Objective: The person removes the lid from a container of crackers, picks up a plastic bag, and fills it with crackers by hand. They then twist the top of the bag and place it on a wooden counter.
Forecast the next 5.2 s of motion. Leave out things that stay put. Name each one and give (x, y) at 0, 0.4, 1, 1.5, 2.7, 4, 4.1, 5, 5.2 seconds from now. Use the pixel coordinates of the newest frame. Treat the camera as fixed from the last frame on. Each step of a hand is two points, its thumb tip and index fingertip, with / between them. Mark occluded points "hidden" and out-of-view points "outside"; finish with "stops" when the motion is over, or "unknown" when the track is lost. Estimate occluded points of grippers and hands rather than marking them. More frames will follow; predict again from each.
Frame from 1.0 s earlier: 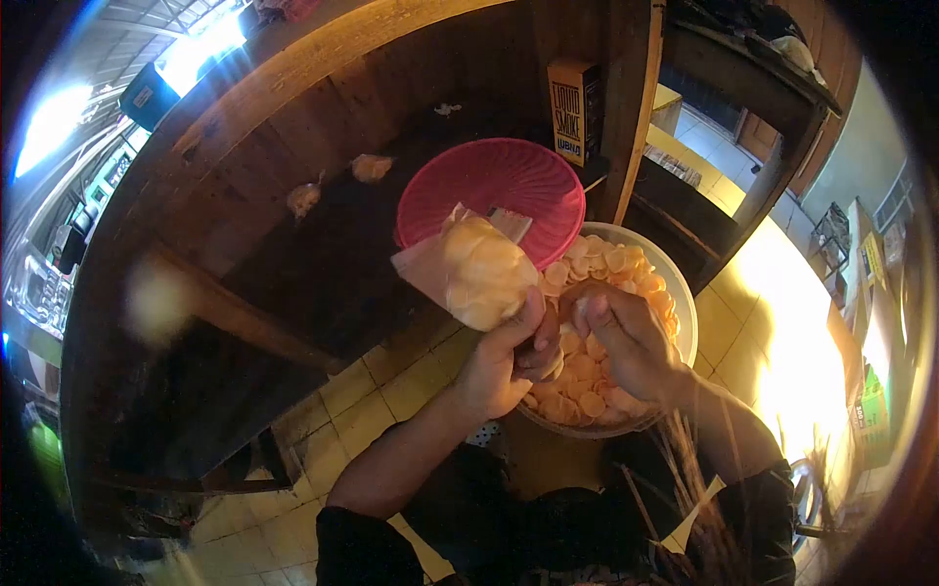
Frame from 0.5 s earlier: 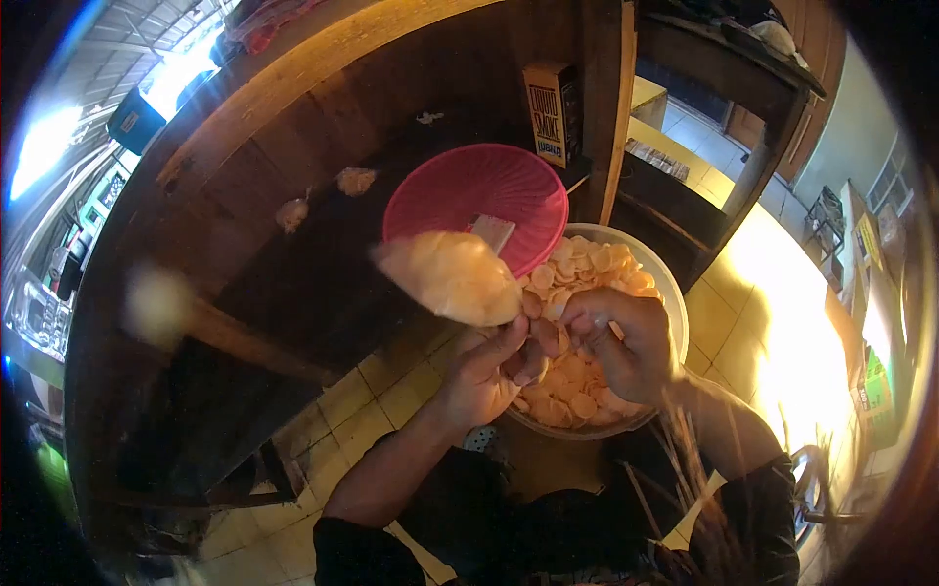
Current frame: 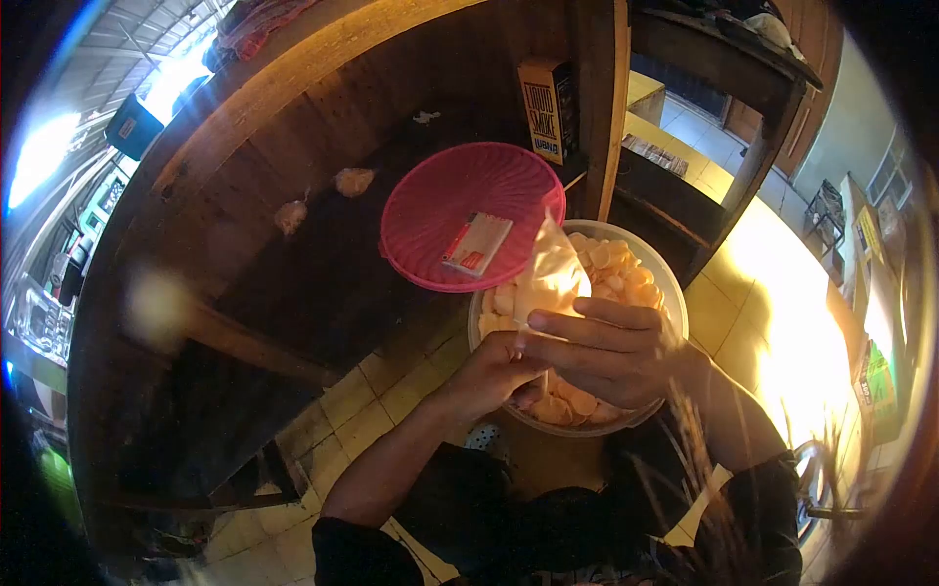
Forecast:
clear plastic bag of crackers: (555, 278) (605, 298) (579, 376) (573, 342) (568, 372) (546, 367) (536, 362) (560, 366) (562, 363)
left hand: (548, 355)/(551, 367) (542, 361)/(539, 354) (544, 356)/(545, 347) (551, 358)/(544, 346) (560, 347)/(555, 331) (544, 339)/(532, 330) (541, 329)/(531, 324) (556, 333)/(562, 311) (566, 340)/(571, 316)
right hand: (564, 368)/(550, 346) (558, 358)/(554, 348) (550, 338)/(557, 331) (549, 342)/(546, 321) (571, 339)/(572, 325) (559, 339)/(557, 324) (552, 335)/(552, 320) (568, 338)/(571, 327) (573, 325)/(577, 326)

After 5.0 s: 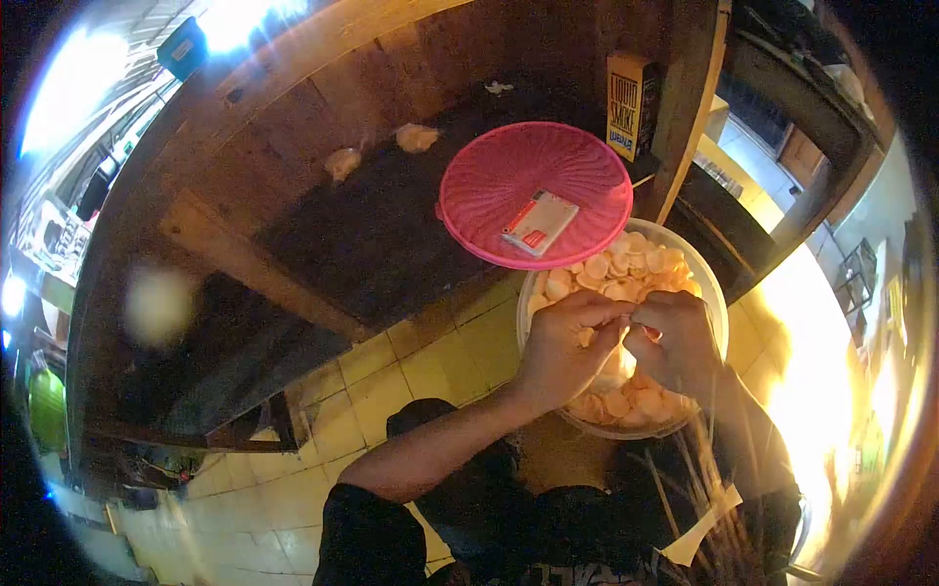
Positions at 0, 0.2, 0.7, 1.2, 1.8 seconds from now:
clear plastic bag of crackers: (612, 363) (616, 361) (559, 380) (401, 175) (401, 175)
left hand: (618, 330)/(627, 309) (629, 339)/(638, 315) (579, 343)/(589, 332) (500, 247)/(499, 221) (517, 249)/(522, 235)

